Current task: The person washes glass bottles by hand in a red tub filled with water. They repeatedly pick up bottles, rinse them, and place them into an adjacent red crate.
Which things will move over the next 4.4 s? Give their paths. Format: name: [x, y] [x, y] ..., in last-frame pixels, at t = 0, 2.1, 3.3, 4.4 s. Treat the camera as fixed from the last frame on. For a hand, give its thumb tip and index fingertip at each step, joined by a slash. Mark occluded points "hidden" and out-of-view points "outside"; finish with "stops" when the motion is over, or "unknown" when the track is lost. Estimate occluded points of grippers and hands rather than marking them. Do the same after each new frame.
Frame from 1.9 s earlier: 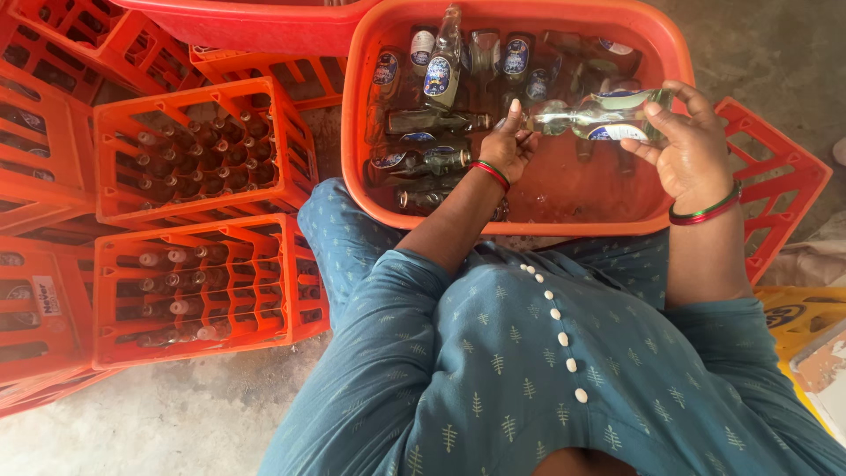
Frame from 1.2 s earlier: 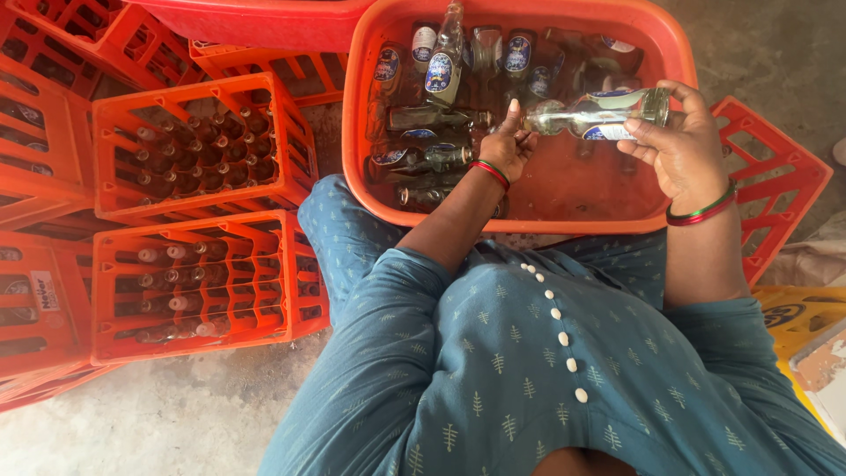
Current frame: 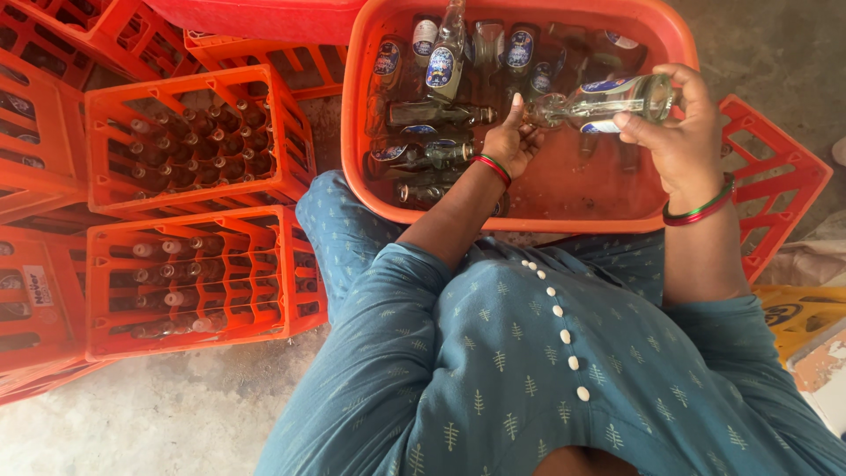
clear glass bottle with blue label: [608, 104] [746, 253] hidden hidden
left hand: [518, 96]/[527, 121] [504, 200]/[496, 174] [453, 191]/[459, 178] [461, 164]/[463, 144]
right hand: [622, 115]/[656, 69] [795, 240]/[803, 252] [741, 174]/[743, 170] [487, 181]/[488, 156]

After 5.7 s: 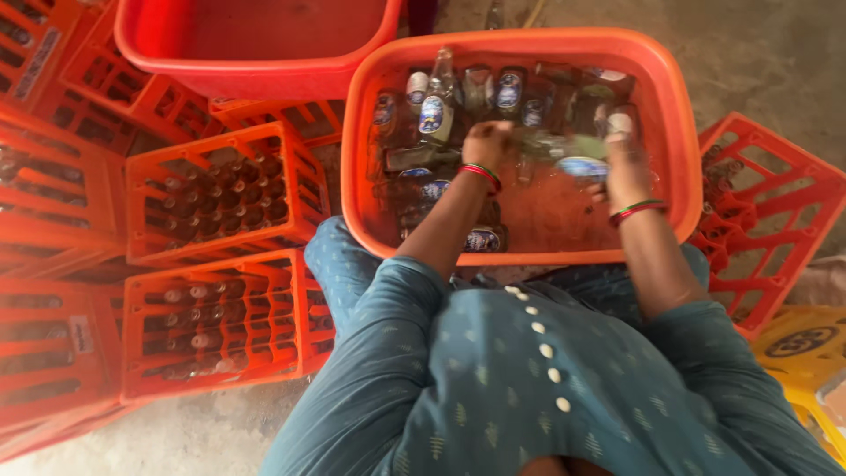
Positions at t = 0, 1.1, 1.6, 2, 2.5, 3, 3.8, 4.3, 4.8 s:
clear glass bottle with blue label: [566, 153] [587, 157] [596, 164] [592, 144] [606, 141] [568, 152] [570, 149] [581, 128] [575, 128]
left hand: [518, 128]/[508, 130] [544, 126]/[544, 119] [546, 140]/[545, 129] [548, 113]/[532, 101] [556, 102]/[539, 86] [543, 88]/[545, 100] [562, 114]/[558, 110] [509, 114]/[527, 130] [514, 119]/[515, 136]
right hand: [633, 134]/[616, 141] [639, 149]/[613, 157] [649, 146]/[630, 152] [646, 144]/[613, 151] [641, 141]/[614, 143] [623, 149]/[595, 149] [629, 130]/[590, 140] [641, 103]/[635, 112] [639, 93]/[628, 106]

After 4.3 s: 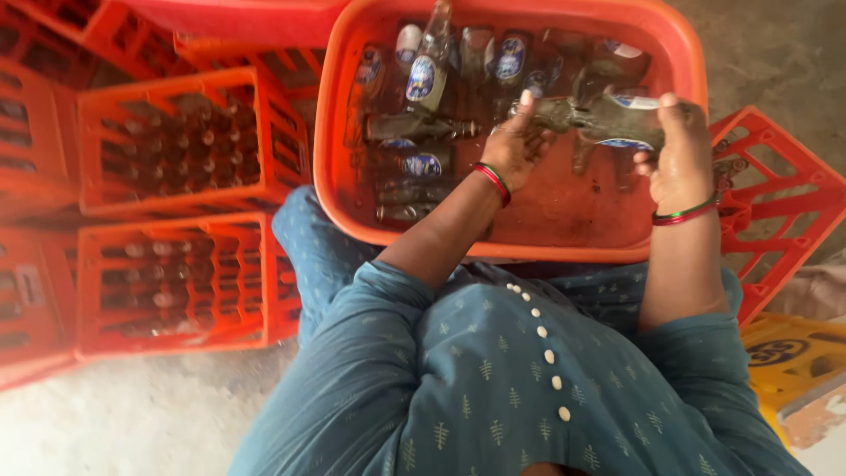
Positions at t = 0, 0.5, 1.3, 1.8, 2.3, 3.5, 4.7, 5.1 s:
clear glass bottle with blue label: [601, 118] [596, 118] [595, 121] [593, 118] [597, 122] [579, 140] stops
left hand: [526, 95]/[542, 114] [531, 101]/[529, 120] [529, 104]/[525, 125] [526, 103]/[532, 123] [528, 106]/[540, 130] [516, 106]/[528, 119] [510, 113]/[519, 125] [510, 113]/[520, 126]
right hand: [671, 97]/[661, 106] [673, 87]/[655, 100] [692, 87]/[651, 105] [662, 96]/[656, 100] [657, 105]/[665, 101] [634, 141]/[620, 147] [636, 136]/[626, 136] [637, 135]/[627, 135]

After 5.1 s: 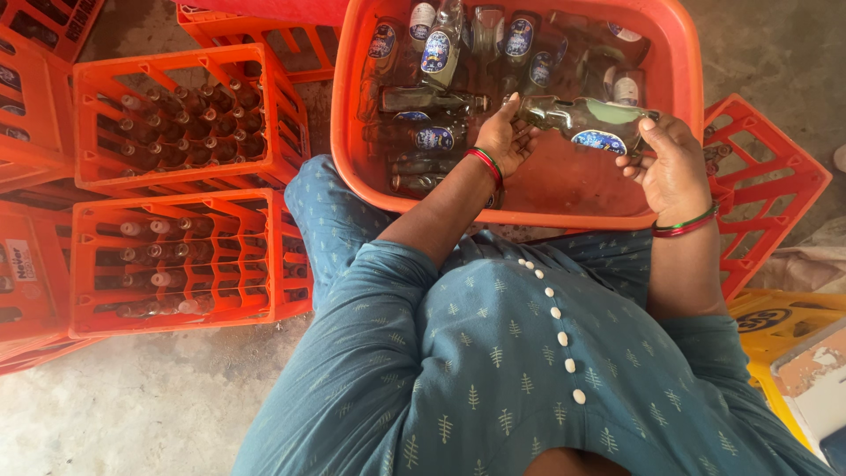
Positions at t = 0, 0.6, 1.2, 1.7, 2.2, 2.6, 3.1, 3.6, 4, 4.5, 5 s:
clear glass bottle with blue label: [591, 123] [593, 123] [579, 161] [578, 162] [584, 148] [600, 132] [604, 120] [581, 109] [633, 105] [762, 153] [737, 242]
left hand: [517, 94]/[526, 109] [516, 99]/[528, 113] [532, 142]/[534, 146] [533, 146]/[532, 150] [517, 120]/[528, 138] [528, 110]/[538, 129] [526, 109]/[542, 130] [540, 94]/[531, 92] [649, 109]/[646, 50] [698, 129]/[689, 98] [477, 188]/[479, 153]
right hand: [650, 119]/[638, 119] [641, 123]/[648, 110] [623, 155]/[616, 152] [617, 160]/[609, 161] [634, 136]/[623, 144] [652, 118]/[661, 120] [642, 107]/[663, 97] [630, 122]/[644, 102] [669, 107]/[683, 82] [798, 190]/[838, 181] [733, 232]/[753, 239]

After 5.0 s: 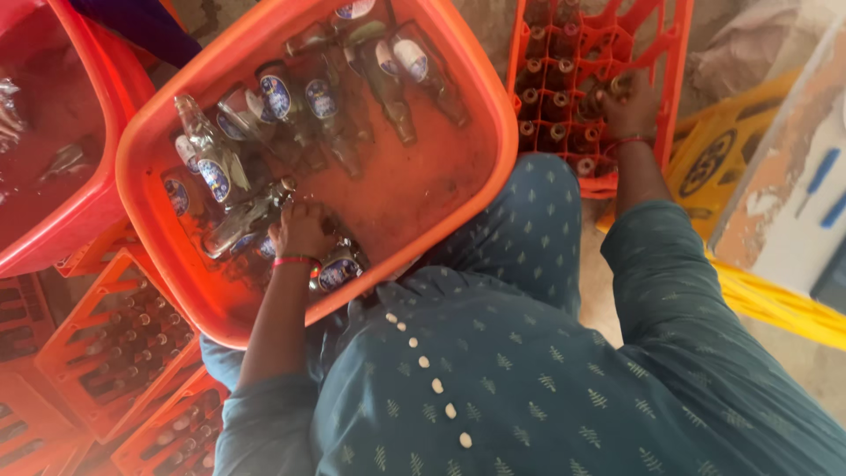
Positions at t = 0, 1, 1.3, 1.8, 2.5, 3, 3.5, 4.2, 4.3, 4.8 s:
clear unlabelled glass bottle: hidden hidden [357, 214] [370, 200] [385, 187] [333, 184] [334, 198] [345, 167] [376, 146] [361, 141]
left hand: [340, 237]/[320, 206] [358, 189]/[355, 163] [334, 177]/[325, 173] [329, 205]/[317, 195] [364, 195]/[337, 181] [282, 175]/[248, 167] [290, 192]/[293, 192] [280, 150]/[289, 142] [304, 144]/[308, 135] [281, 132]/[281, 119]
right hand: [601, 89]/[623, 82] [454, 86]/[449, 76] [378, 193]/[353, 177] [398, 180]/[397, 169] [395, 192]/[377, 167] [364, 168]/[361, 149] [323, 235]/[313, 210] [390, 122]/[386, 121] [381, 132]/[365, 152] [406, 109]/[383, 128]

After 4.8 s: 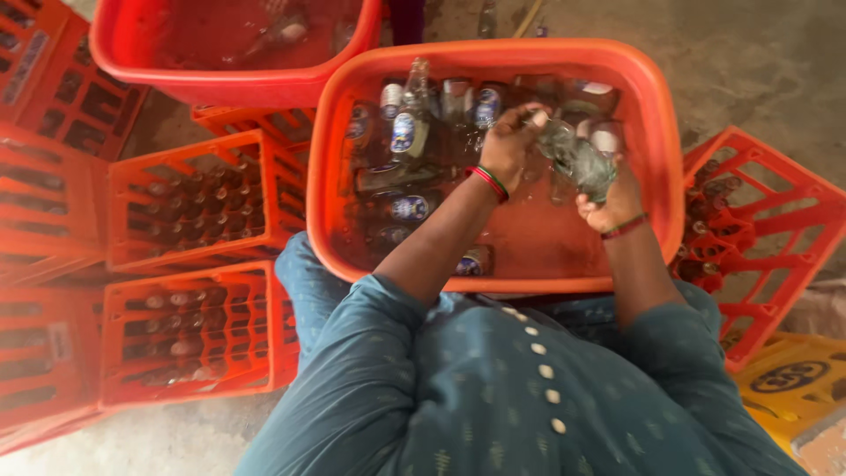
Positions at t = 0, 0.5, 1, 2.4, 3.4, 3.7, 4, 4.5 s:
clear unlabelled glass bottle: [575, 155] [575, 158] [566, 166] [544, 162] stops
left hand: [534, 112]/[535, 104] [548, 116]/[545, 99] [544, 138]/[541, 118] [511, 125]/[518, 129] [495, 128]/[500, 134] [490, 131]/[502, 142] [488, 143]/[501, 156] [489, 145]/[498, 162]
right hand: [623, 153]/[590, 157] [609, 157]/[582, 155] [593, 167]/[570, 163] [586, 168]/[575, 161] [603, 139]/[570, 173] [599, 138]/[587, 140] [593, 138]/[594, 148] [592, 139]/[592, 148]

